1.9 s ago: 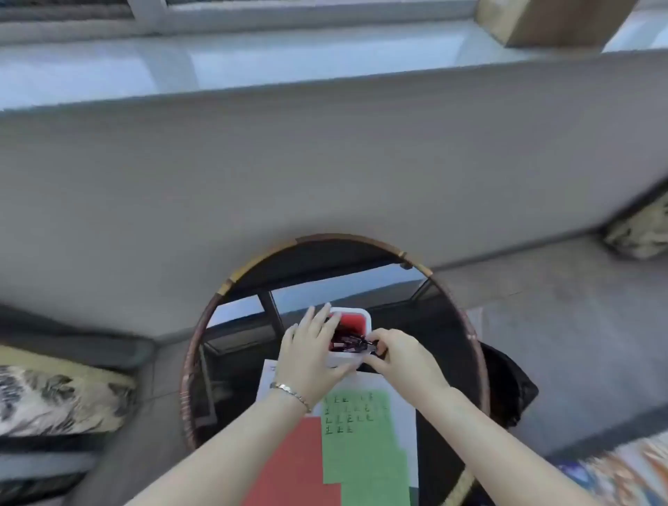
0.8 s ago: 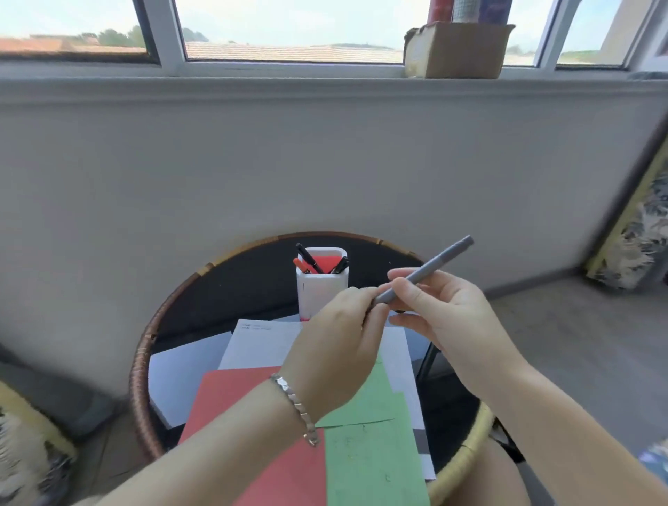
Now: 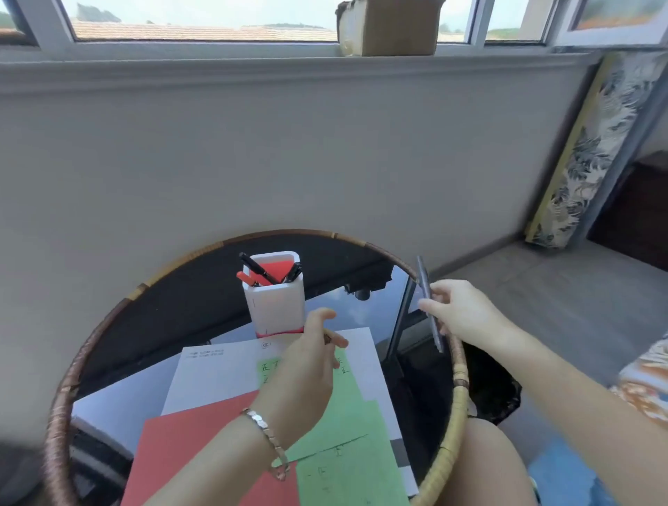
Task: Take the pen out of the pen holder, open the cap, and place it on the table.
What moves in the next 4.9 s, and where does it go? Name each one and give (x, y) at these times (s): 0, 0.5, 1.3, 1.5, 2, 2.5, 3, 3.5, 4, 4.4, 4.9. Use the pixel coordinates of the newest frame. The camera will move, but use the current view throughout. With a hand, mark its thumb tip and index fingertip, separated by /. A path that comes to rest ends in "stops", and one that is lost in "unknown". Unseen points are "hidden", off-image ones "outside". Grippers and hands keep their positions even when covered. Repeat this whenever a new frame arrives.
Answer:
gray pen: (429, 303) (435, 313) (417, 321) (410, 324) stops
gray pen cap: (332, 337) (340, 328) (352, 314) stops
black marker pen: hidden hidden (280, 271) (262, 243) (333, 260) (348, 274) (386, 294) (405, 325) (411, 332) stops
black marker pen: hidden hidden hidden hidden hidden hidden hidden hidden hidden (284, 272) (278, 229)
black marker cap: hidden hidden hidden hidden hidden hidden (285, 314) (364, 324) hidden hidden hidden
left hand: (326, 338)/(338, 306) (419, 320)/(412, 320) (240, 307)/(249, 292) (249, 292)/(250, 268) (316, 289)/(321, 294) (333, 297)/(322, 321) (295, 312)/(301, 307) (370, 318)/(366, 325) (388, 324)/(388, 314) (251, 312)/(260, 302) (268, 277)/(254, 239)
right hand: (415, 295)/(414, 295) (430, 318)/(442, 329) (283, 269)/(283, 267) (284, 229)/(283, 233) (315, 272)/(309, 269) (327, 291)/(327, 285) (377, 280)/(383, 258) (394, 311)/(392, 315) (391, 296)/(381, 295) (281, 268)/(298, 276) (327, 200)/(321, 213)

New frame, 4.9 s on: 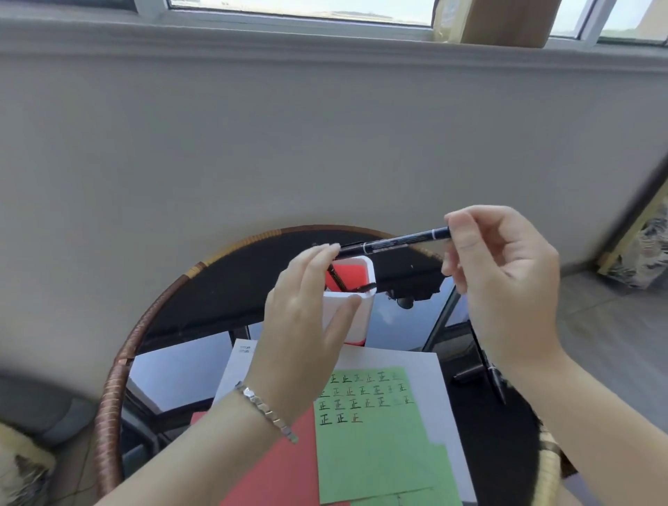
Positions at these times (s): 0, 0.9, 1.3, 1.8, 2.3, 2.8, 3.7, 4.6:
black marker pen: (395, 242) (444, 307) (451, 332) (459, 353) (468, 371) stops
black marker pen: hidden (365, 289) (365, 289) (365, 289) (365, 289) (358, 284) (425, 314) (425, 336)
black marker cap: (351, 250) (349, 315) (348, 338) (411, 356) (451, 368) (443, 372) hidden hidden
black marker cap: hidden hidden hidden hidden hidden hidden (393, 333) (384, 359)
left hand: (356, 291)/(342, 242) (406, 326)/(397, 335) (346, 336)/(359, 329) (415, 349)/(407, 353) (441, 351)/(429, 340) (320, 322)/(331, 309) (396, 334)/(404, 333) (394, 360)/(385, 373)
right hand: (452, 212)/(445, 227) (402, 311)/(406, 308) (435, 316)/(438, 288) (442, 338)/(435, 335) (450, 319)/(436, 312) (362, 266)/(359, 275) (403, 312)/(394, 320) (405, 347)/(395, 337)

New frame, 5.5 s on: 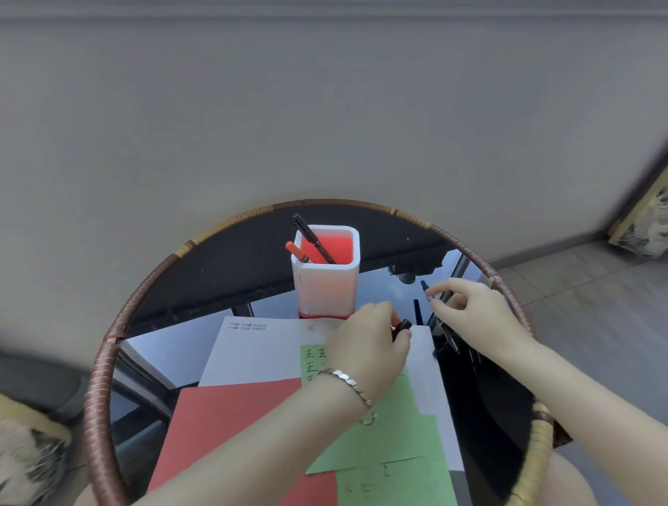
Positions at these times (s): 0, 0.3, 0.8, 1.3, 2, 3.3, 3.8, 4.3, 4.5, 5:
black marker pen: (438, 316) (417, 330) (444, 325) (415, 334) stops
red marker pen: (299, 252) (299, 252) (299, 252) (299, 252) (374, 237) (404, 309) (424, 318) (409, 326) stops
red pen cap: hidden hidden hidden hidden (318, 274) (327, 325) (408, 322) (403, 329) stops
black marker cap: (401, 328) (375, 327) (426, 319) (418, 332) stops
left hand: (405, 317)/(395, 320) (380, 315)/(373, 317) (426, 314)/(412, 310) (306, 301)/(313, 299) (339, 260)/(341, 228) (339, 319)/(338, 315) (410, 314)/(401, 314) (319, 320)/(329, 305) (277, 316)/(289, 302) (308, 261)/(301, 224)
right hand: (432, 296)/(422, 296) (406, 313)/(405, 311) (442, 308)/(433, 304) (321, 260)/(325, 246) (417, 191)/(400, 195) (391, 291)/(397, 287) (419, 301)/(411, 298) (347, 238)/(344, 230) (301, 224)/(309, 210) (300, 214)/(297, 208)

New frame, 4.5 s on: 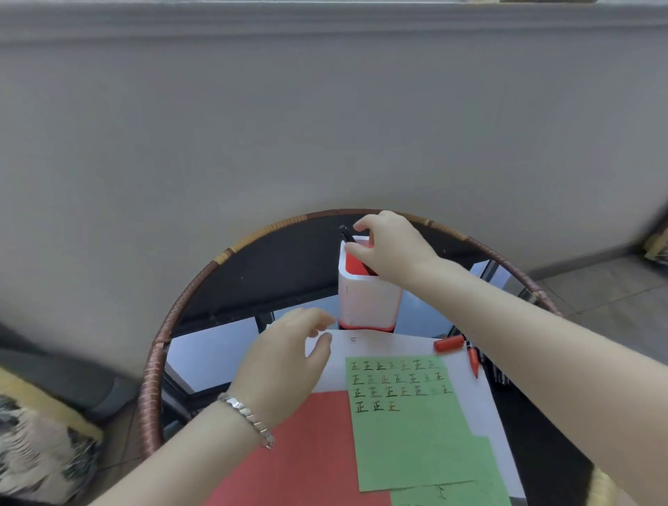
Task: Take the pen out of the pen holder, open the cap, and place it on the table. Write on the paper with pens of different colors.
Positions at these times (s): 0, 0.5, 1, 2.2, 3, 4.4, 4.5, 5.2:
long black brush pen: (355, 248) (380, 240) (406, 310) (523, 379) (519, 392) (471, 383) stops
black brush pen cap: hidden hidden (355, 311) (306, 347) (292, 369) stops
left hand: (328, 327)/(338, 314) (370, 274)/(365, 237) (417, 315)/(409, 306) (306, 347)/(309, 340) (414, 438)/(394, 361) (420, 435)/(395, 374) stops
right hand: (347, 235)/(353, 221) (369, 227)/(363, 221) (410, 302)/(389, 327) (478, 340)/(483, 381) (449, 349)/(439, 379) (416, 370)/(428, 401) (421, 370)/(431, 400) (422, 374)/(436, 402)

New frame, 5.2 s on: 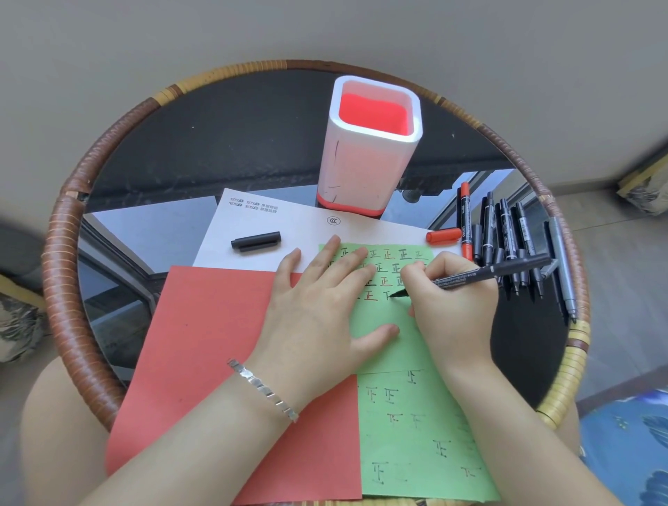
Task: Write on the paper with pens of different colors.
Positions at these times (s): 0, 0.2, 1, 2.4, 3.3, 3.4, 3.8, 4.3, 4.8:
red marker pen: (466, 222) (466, 222) (466, 222) (461, 224) (513, 265) (504, 270) (494, 273) stops
long black brush pen: (472, 276) (469, 277) (518, 278) (432, 214) stops
right hand: (412, 263)/(422, 293) (408, 263)/(416, 294) (446, 233)/(459, 265) (453, 204)/(457, 188) (416, 240)/(436, 278) (420, 245)/(439, 286) (421, 261)/(435, 291) (427, 262)/(439, 284) (423, 269)/(436, 288)

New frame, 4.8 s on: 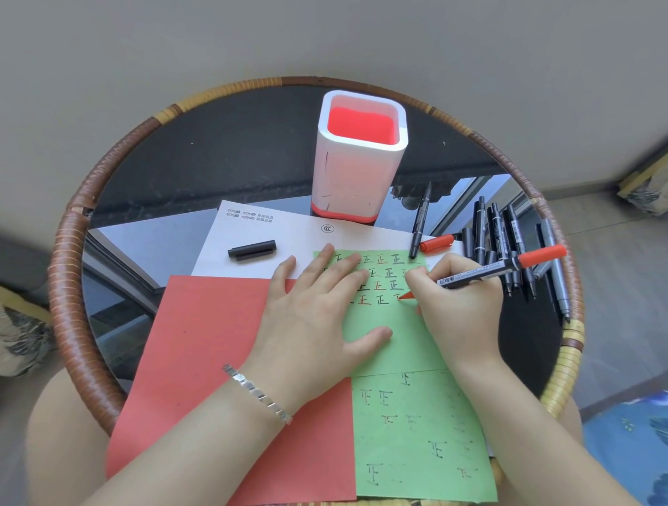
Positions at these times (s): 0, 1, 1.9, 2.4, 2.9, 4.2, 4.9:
black marker pen: (480, 235) (480, 235) (480, 235) (480, 235) (481, 231) (497, 270) (493, 269)
red marker pen: (482, 273) (486, 270) (415, 202) (407, 219) stops
right hand: (415, 272)/(429, 290) (418, 276)/(435, 298) (438, 200)/(411, 174) (508, 205)/(487, 202) (471, 217)/(504, 228) (433, 258)/(440, 293) (433, 261)/(436, 292)

